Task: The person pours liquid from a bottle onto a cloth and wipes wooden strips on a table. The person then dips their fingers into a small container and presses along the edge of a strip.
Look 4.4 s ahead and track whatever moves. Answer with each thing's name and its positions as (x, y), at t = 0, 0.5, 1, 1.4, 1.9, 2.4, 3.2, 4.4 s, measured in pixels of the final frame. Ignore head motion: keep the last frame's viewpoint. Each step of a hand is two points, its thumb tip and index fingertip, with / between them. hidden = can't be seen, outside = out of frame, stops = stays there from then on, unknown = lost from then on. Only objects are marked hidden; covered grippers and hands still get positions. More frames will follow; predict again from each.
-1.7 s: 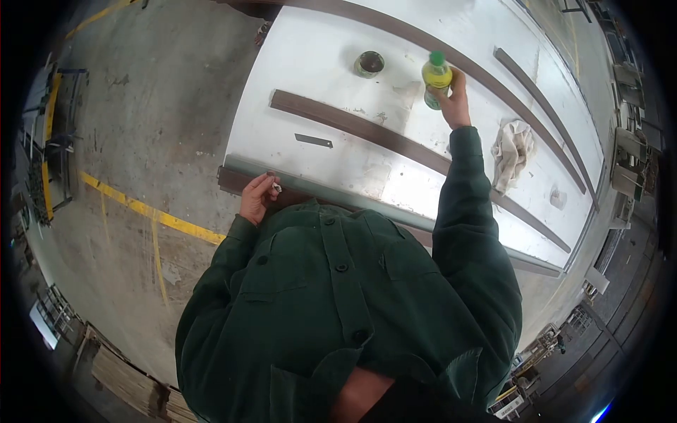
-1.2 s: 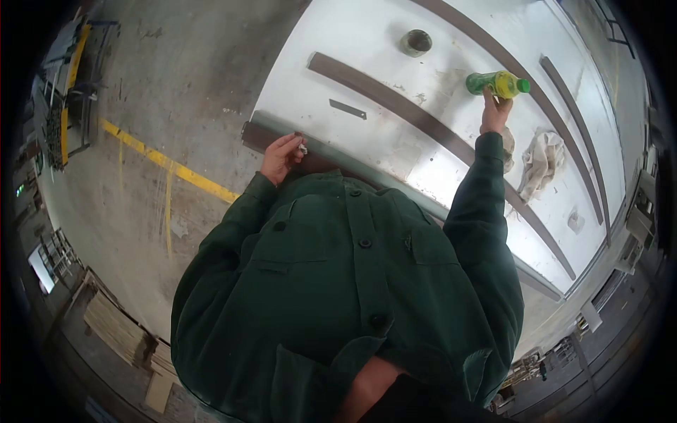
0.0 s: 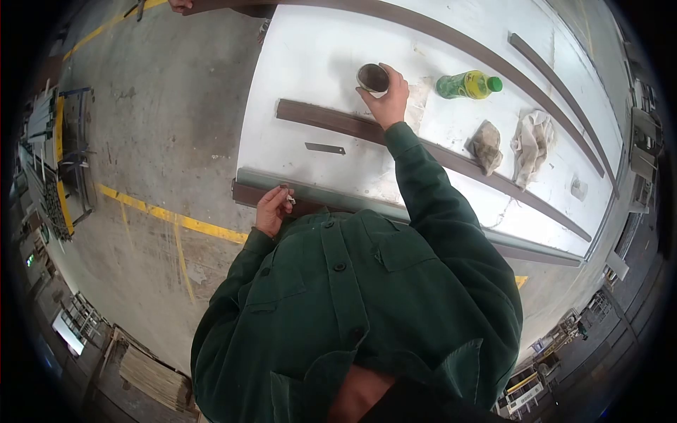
small stained cloth wad: (289, 197) (289, 196) (322, 154) (332, 166) (327, 170) (323, 166) (330, 165) (331, 168)
left hand: (282, 191)/(287, 187) (282, 190)/(285, 186) (312, 156)/(316, 150) (323, 170)/(326, 163) (318, 173)/(321, 161) (311, 165)/(315, 154) (314, 174)/(318, 156) (320, 176)/(321, 167)
right hand: (361, 90)/(382, 68) (359, 92)/(380, 69) (343, 153)/(339, 146) (340, 165)/(336, 161) (334, 172)/(332, 165) (336, 165)/(334, 158) (347, 159)/(347, 150) (334, 167)/(339, 166)

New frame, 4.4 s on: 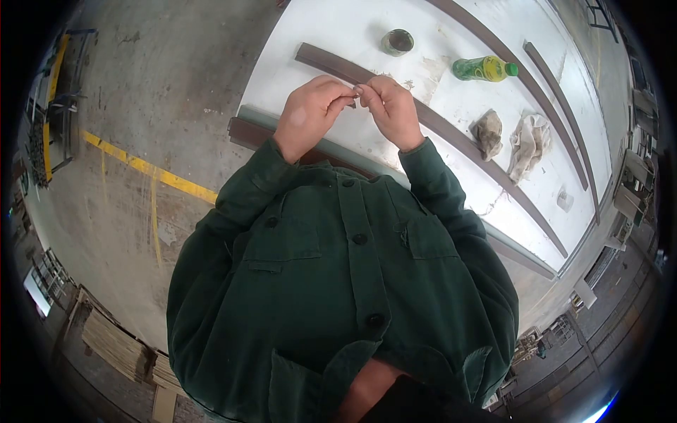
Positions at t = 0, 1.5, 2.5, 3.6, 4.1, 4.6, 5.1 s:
small stained cloth wad: (358, 94) (355, 89) (405, 38) (412, 36) (382, 46) (257, 112) (235, 117)
left hand: (345, 98)/(350, 90) (346, 92)/(346, 84) (314, 82)/(317, 70) (293, 81)/(297, 69) (239, 106)/(242, 96) (203, 173)/(201, 165) (213, 194)/(211, 186)
right hand: (361, 95)/(365, 96) (361, 85)/(352, 90) (406, 40)/(408, 37) (416, 37)/(418, 36) (387, 46)/(384, 41) (259, 108)/(259, 105) (233, 117)/(237, 115)

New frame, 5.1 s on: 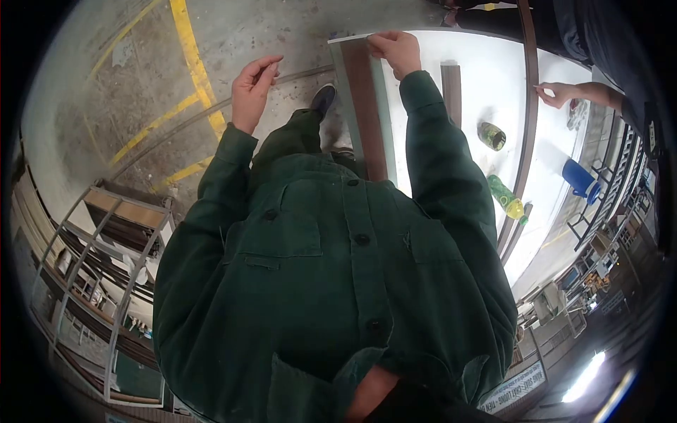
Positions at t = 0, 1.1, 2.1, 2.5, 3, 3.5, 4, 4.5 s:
small stained cloth wad: (369, 39) (371, 65) (385, 158) hidden hidden hidden hidden hidden
left hand: (274, 67)/(280, 58) (273, 80)/(279, 71) (281, 180)/(283, 172) (273, 202)/(274, 194) (270, 232)/(270, 225) (271, 249)/(270, 242) (271, 231)/(271, 225) (268, 229)/(267, 222)
right hand: (370, 38)/(371, 40) (372, 65)/(374, 66) (386, 161)/(389, 157) (390, 199)/(393, 194) (393, 226)/(396, 222) (393, 226)/(396, 221) (389, 178)/(392, 172) (384, 143)/(387, 138)

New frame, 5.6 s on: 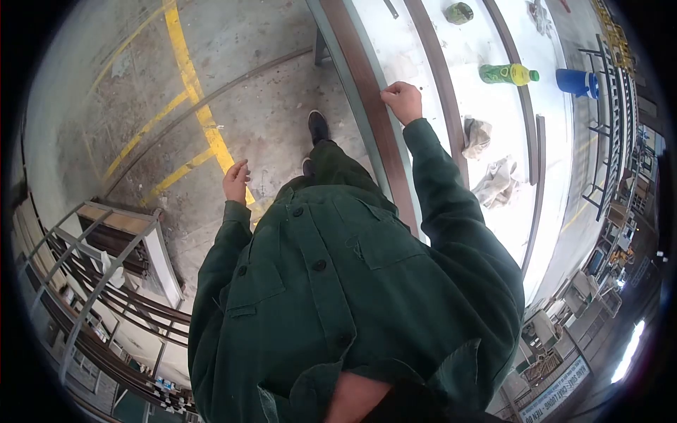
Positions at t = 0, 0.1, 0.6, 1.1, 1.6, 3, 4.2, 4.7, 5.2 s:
small stained cloth wad: hidden hidden hidden hidden hidden (463, 13) (454, 125) (409, 113) (385, 96)
left hand: (245, 167)/(246, 161) (246, 172)/(246, 166) (252, 201)/(253, 195) unknown
right hand: (384, 94)/(387, 93) (387, 103)/(389, 101) (400, 145)/(402, 143) (439, 144)/(436, 145) (468, 127)/(463, 124) (466, 15)/(463, 16) (457, 129)/(454, 124) (416, 115)/(413, 114) (385, 93)/(385, 94)

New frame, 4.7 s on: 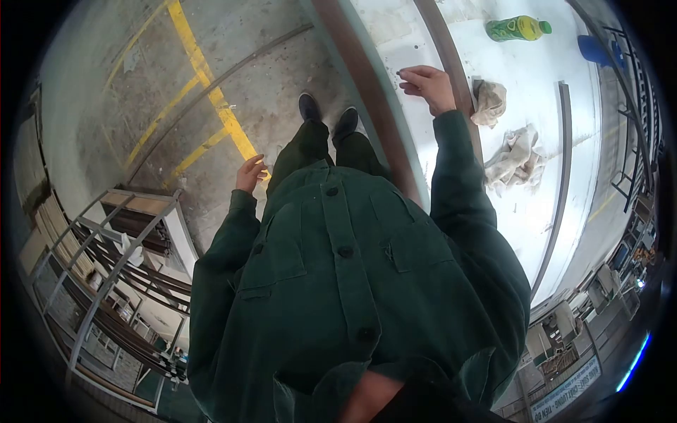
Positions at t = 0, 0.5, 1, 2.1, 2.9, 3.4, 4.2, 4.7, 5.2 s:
small stained cloth wad: (399, 73) (372, 58) (372, 61) (430, 185) (455, 176) (435, 181) (412, 142) (390, 99) (396, 114)
small dirty beige rag: (489, 103) (489, 103) (489, 103) (489, 103) (349, 20) (399, 161) (345, 177) (295, 164) (301, 178)
left hand: (261, 164)/(262, 156) (258, 173)/(259, 163) (261, 173)/(260, 163) (418, 112)/(424, 99) (358, 29)/(354, 14) (386, 143)/(400, 137) (328, 179)/(342, 169) (282, 173)/(286, 158) (292, 184)/(294, 170)
right hand: (406, 74)/(403, 74) (371, 55)/(373, 56) (373, 60)/(375, 60) (437, 185)/(435, 182) (462, 179)/(459, 176) (444, 181)/(443, 178) (421, 142)/(418, 140) (391, 100)/(392, 100) (396, 115)/(398, 113)

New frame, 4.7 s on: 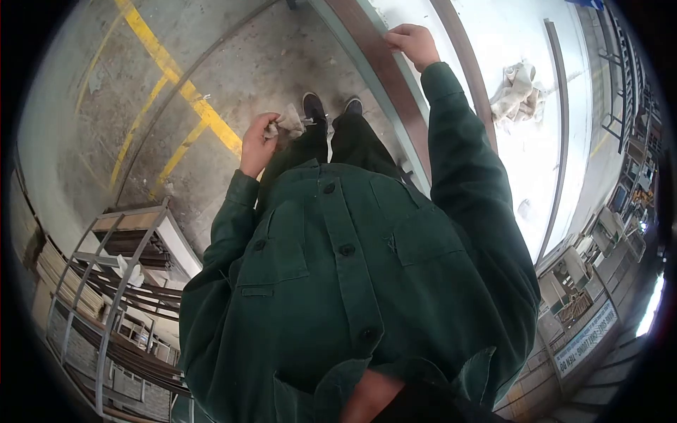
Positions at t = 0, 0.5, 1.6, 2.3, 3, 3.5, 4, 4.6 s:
small stained cloth wad: (385, 36) (393, 52) hidden hidden hidden hidden (432, 126) (438, 144)
small dirty beige rag: (288, 124) (297, 139) (332, 166) (339, 203) (337, 217) (342, 211) (337, 212) (336, 215)
left hand: (274, 134)/(277, 116) (288, 145)/(288, 128) (322, 177)/(323, 160) (334, 208)/(334, 195) (332, 225)/(327, 215) (335, 216)/(332, 204) (331, 218)/(326, 206) (331, 220)/(326, 209)
right hand: (386, 36)/(386, 37) (394, 52)/(395, 51) (426, 118)/(426, 114) (440, 159)/(441, 154) (420, 105)/(420, 101) (428, 122)/(428, 120) (434, 127)/(433, 125) (438, 148)/(439, 145)

